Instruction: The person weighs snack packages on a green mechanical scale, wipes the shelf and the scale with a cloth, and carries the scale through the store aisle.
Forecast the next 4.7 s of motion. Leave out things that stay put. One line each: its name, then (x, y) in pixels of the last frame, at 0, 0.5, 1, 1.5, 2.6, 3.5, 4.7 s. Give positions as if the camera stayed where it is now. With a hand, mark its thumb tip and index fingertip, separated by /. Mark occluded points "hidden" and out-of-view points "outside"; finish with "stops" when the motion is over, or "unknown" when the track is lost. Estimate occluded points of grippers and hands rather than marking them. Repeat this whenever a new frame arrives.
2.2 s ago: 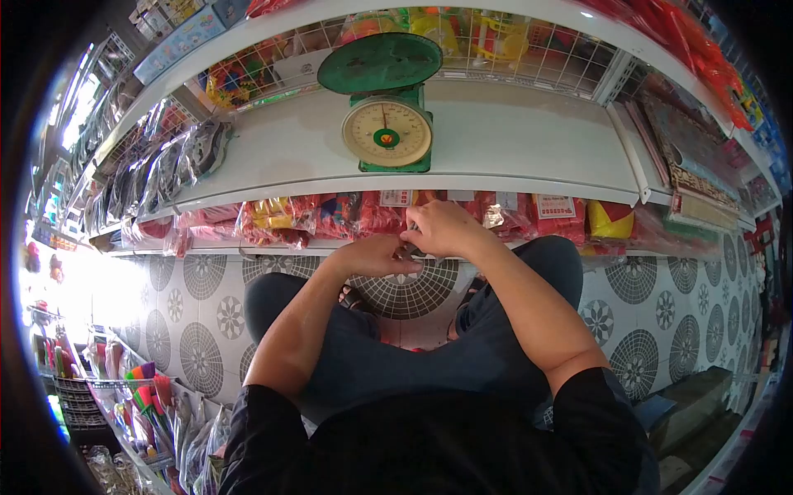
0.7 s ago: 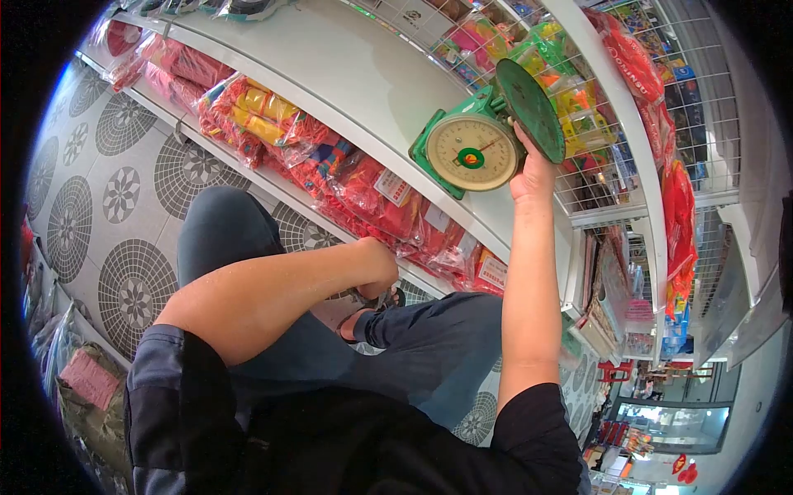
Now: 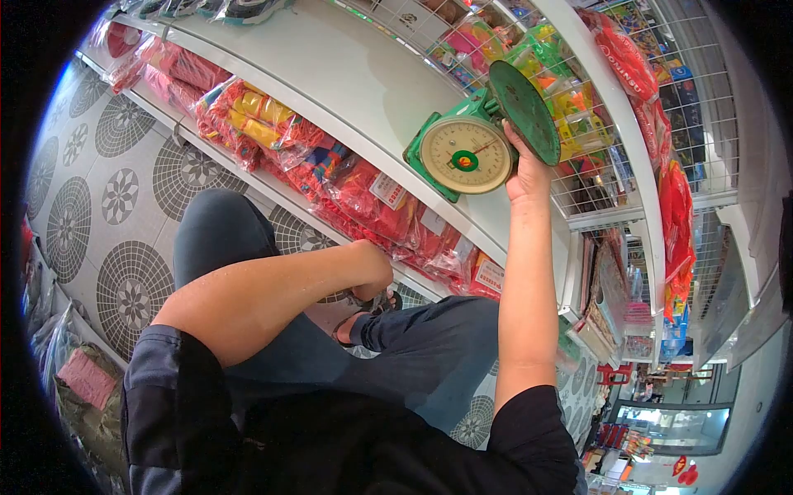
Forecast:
gray cloth: (368, 302) (368, 302) (369, 301) (369, 302) (349, 303) hidden (329, 283)
left hand: (356, 291)/(360, 286) (355, 291)/(360, 286) (354, 291)/(360, 287) (355, 291)/(362, 287) (345, 297)/(345, 289) (347, 303)/(354, 304) (348, 288)/(345, 278)
right hand: (507, 126)/(522, 114) (507, 128)/(519, 114) (507, 127)/(520, 113) (506, 126)/(520, 113) (453, 285)/(456, 284) (443, 286)/(444, 282) (453, 295)/(456, 289)

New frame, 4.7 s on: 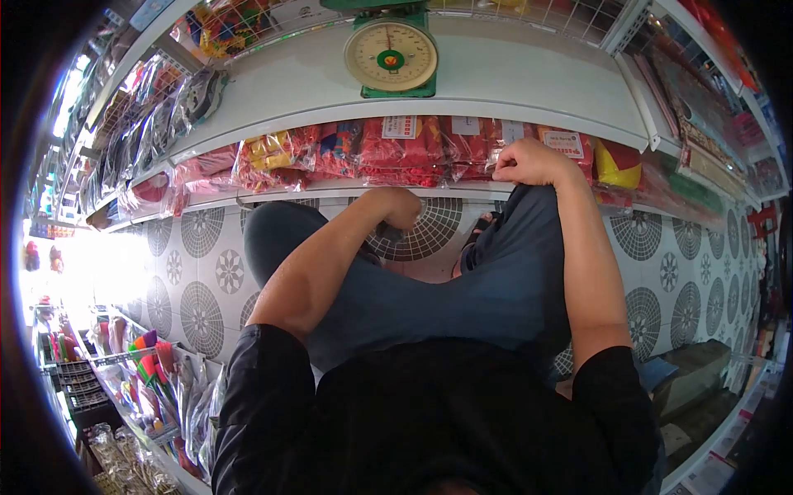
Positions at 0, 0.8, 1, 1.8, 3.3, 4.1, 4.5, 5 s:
gray cloth: (390, 231) (379, 113) (372, 148) (386, 213) (439, 168) (437, 179) (431, 158) (419, 175)
left hand: (407, 227)/(405, 220) (375, 75)/(353, 71) (385, 110)/(368, 105) (407, 203)/(397, 195) (425, 165)/(422, 161) (427, 207)/(417, 190) (431, 178)/(423, 156) (421, 173)/(432, 149)
right hand: (497, 179)/(502, 173) (445, 50)/(450, 57) (453, 82)/(465, 93) (465, 181)/(454, 182) (448, 179)/(417, 123) (454, 187)/(423, 140) (441, 173)/(416, 117) (445, 15)/(447, 12)

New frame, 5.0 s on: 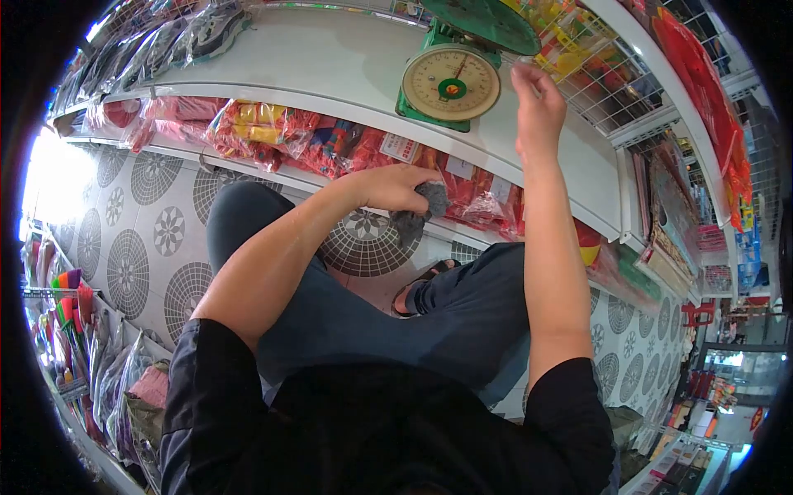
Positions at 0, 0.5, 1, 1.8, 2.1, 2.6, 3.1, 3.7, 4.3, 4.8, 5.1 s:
gray cloth: (419, 210) (363, 154) (359, 148) (372, 156) (372, 155) (347, 181) (352, 222) (361, 227) (356, 230) (362, 233) (360, 236)
left hand: (423, 211)/(439, 188) (398, 119)/(388, 129) (393, 106)/(395, 80) (406, 113)/(398, 105) (406, 112)/(400, 101) (376, 159)/(375, 157) (378, 229)/(367, 212) (384, 236)/(385, 220) (381, 236)/(382, 222) (388, 241)/(384, 227) (388, 246)/(383, 232)
right hand: (516, 71)/(516, 68) (483, 44)/(487, 24) (478, 45)/(480, 25) (477, 40)/(483, 21) (476, 45)/(481, 25) (494, 138)/(486, 150) (440, 234)/(454, 229) (448, 239)/(463, 229) (447, 241)/(459, 230) (451, 243)/(462, 230) (449, 243)/(456, 230)

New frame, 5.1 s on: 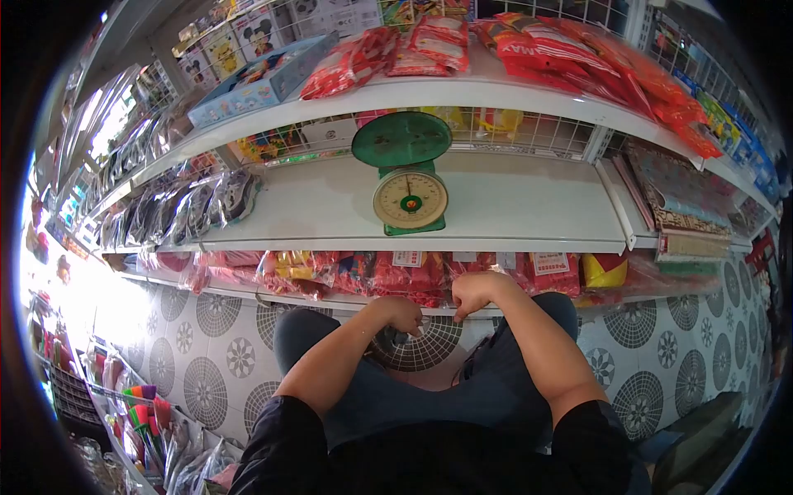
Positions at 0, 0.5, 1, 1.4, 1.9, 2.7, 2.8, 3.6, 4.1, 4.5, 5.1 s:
gray cloth: (394, 335) (394, 334) (390, 333) (383, 337) (393, 339) (399, 341) (397, 339) (352, 257) (365, 255) hidden hidden
left hand: (417, 337)/(413, 327) (414, 336)/(411, 325) (408, 336)/(408, 322) (410, 338)/(417, 321) (417, 340)/(424, 321) (416, 345)/(425, 328) (416, 340)/(423, 323) (368, 211)/(356, 150) (375, 213)/(349, 151) (383, 220)/(326, 166) (389, 217)/(382, 158)
right hand: (459, 321)/(465, 308) (463, 313)/(446, 318) (458, 324)/(446, 321) (445, 313)/(427, 313) (458, 314)/(436, 313) (453, 310)/(435, 310) (455, 311)/(438, 312) (451, 314)/(439, 311) (454, 313)/(443, 311) stops

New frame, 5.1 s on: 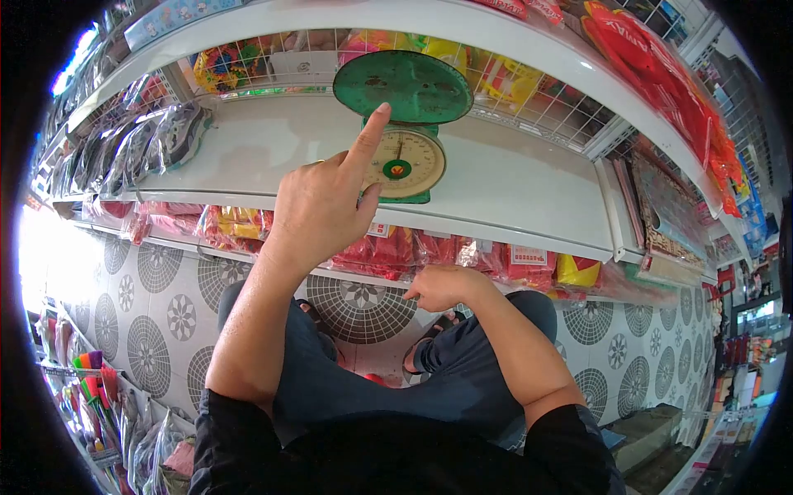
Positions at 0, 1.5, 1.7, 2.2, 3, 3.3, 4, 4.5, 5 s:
gray cloth: hidden hidden hidden (317, 286) (320, 288) (320, 286) (326, 290) (348, 301) (361, 327)
long red and yellow package: hidden (609, 23) (609, 23) (609, 23) (609, 23) (610, 21) hidden (424, 97) (381, 55)
left hand: (371, 190)/(379, 107) (375, 248)/(370, 241) (366, 258)/(372, 247) (358, 265)/(370, 247) (361, 270)/(371, 248) (362, 266)/(372, 245) (363, 274)/(375, 261) (361, 295)/(364, 289) (371, 325)/(378, 313)
right hand: (432, 302)/(410, 299) (418, 304)/(396, 304) (426, 210)/(390, 174) outside outside outside unknown

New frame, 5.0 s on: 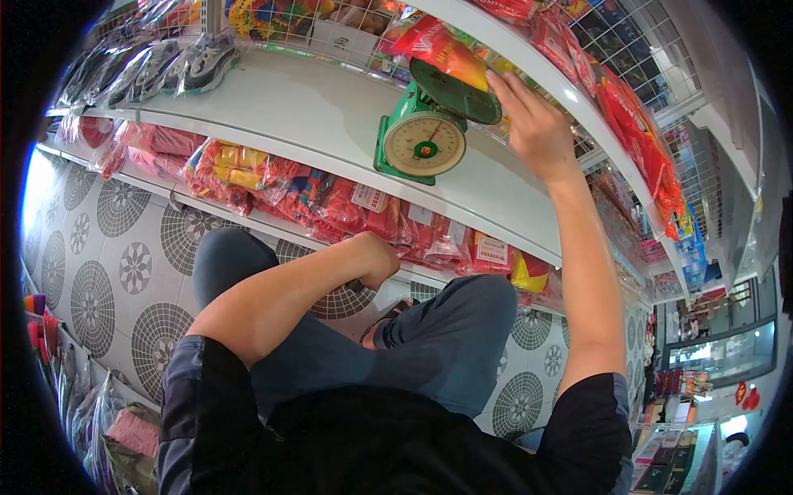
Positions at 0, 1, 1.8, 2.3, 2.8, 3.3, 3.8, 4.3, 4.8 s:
gray cloth: (356, 286) hidden hidden hidden hidden hidden (348, 269) hidden hidden
long red and yellow package: (451, 59) (461, 96) (461, 96) (461, 96) (461, 96) (461, 96) (461, 96) (461, 96) hidden
long red and yellow package: (624, 96) (624, 96) (624, 96) (624, 96) (624, 96) (624, 96) (616, 94) (682, 90) (470, 91)
left hand: (368, 284)/(372, 275) (361, 275)/(366, 271) (378, 286)/(371, 269) (372, 281)/(365, 270) (364, 274)/(362, 269) (365, 283)/(367, 271) (375, 282)/(377, 262) (369, 274)/(371, 256) (370, 281)/(369, 262)
right hand: (520, 109)/(495, 75) (441, 216)/(424, 193) (391, 290)/(389, 284) (383, 294)/(383, 286) (378, 298)/(373, 283) (430, 277)/(422, 267) (603, 93)/(611, 73) (695, 125)/(699, 100) (543, 155)/(524, 124)

